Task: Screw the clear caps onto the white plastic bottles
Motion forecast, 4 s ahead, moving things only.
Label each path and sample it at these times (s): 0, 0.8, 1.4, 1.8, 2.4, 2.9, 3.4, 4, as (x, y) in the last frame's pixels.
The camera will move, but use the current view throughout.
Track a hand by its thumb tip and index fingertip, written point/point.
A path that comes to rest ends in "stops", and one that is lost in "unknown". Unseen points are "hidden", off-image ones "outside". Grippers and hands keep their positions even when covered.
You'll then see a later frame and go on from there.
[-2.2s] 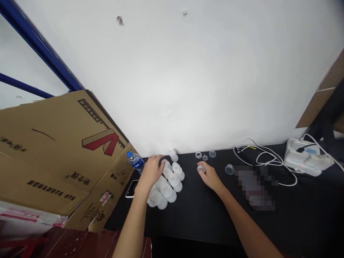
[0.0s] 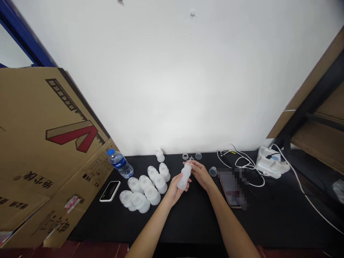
clear dome cap: (213, 171) (213, 171) (213, 171) (213, 171) (213, 171) (203, 169) (195, 168) (193, 166)
left hand: (183, 172)/(188, 175) (182, 172)/(183, 170) (186, 175)/(184, 171) (185, 175)/(184, 170) (187, 178)/(184, 167) (185, 175)/(181, 168) (185, 174)/(180, 168) (189, 178)/(186, 171)
right hand: (191, 164)/(187, 163) (197, 158)/(192, 158) (190, 163)/(190, 159) (189, 165)/(188, 158) (188, 166)/(189, 161) (196, 163)/(196, 160) (192, 168)/(192, 163) (193, 162)/(193, 161)

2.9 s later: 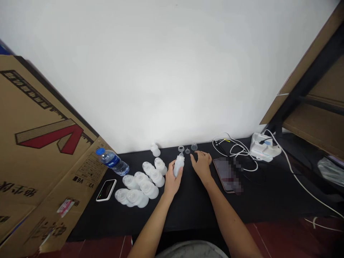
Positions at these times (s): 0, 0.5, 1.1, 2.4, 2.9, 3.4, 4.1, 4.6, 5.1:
white plastic bottle: (178, 166) (177, 166) (183, 168) (182, 167) (181, 167) (166, 175) stops
clear screw ring with teat: (181, 156) (180, 156) (188, 160) (184, 160) (180, 163) (165, 171) stops
clear dome cap: (200, 160) (191, 159) (189, 157) (186, 157) (180, 161) (165, 170) stops
clear screw ring: (181, 148) (181, 148) (181, 148) (181, 148) (181, 148) (181, 148) (181, 148) (185, 162) (182, 161)
clear silicone teat: (188, 150) (188, 150) (188, 150) (188, 150) (188, 150) (188, 150) (188, 149) (190, 155) (193, 163)
left hand: (182, 167)/(177, 161) (181, 167)/(176, 161) (186, 170)/(182, 164) (185, 171)/(182, 160) (155, 212)/(143, 205) unknown
right hand: (192, 155)/(192, 152) (189, 160)/(188, 154) (189, 154)/(189, 153) (183, 159)/(182, 159) (177, 169)/(180, 163) (168, 184)/(168, 176) (185, 153)/(182, 148) (190, 163)/(186, 164) (192, 165)/(193, 162)

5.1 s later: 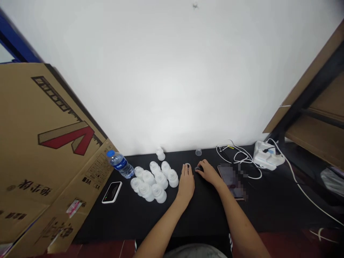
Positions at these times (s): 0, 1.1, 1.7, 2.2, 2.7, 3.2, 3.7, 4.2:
clear silicone teat: (197, 168) (192, 169) (188, 169) (187, 169) (187, 169) (193, 169) (190, 171) hidden
left hand: (191, 176)/(193, 166) (192, 169)/(191, 167) (188, 167)/(186, 166) (188, 170)/(185, 169) (188, 171)/(185, 169) (192, 173)/(194, 170) (191, 171)/(193, 169) unknown
right hand: (197, 170)/(197, 168) (190, 166)/(195, 172) (189, 169)/(191, 172) (189, 173)/(190, 173) (191, 177)/(191, 177) (193, 165)/(194, 169) (175, 155)/(166, 149) (169, 148)/(172, 148)

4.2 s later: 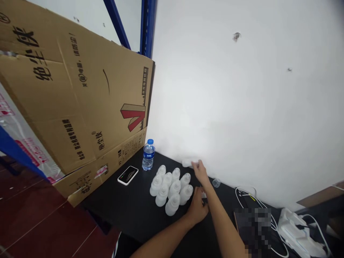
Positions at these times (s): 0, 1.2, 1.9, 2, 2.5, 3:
white plastic bottle: (188, 163) (207, 196) (209, 190) (209, 189) (209, 192) (212, 195)
right hand: (193, 163)/(195, 165) (204, 200)/(206, 192) (213, 191)/(210, 187) (212, 193)/(212, 186) (217, 188)/(212, 193) (218, 188)/(214, 197)

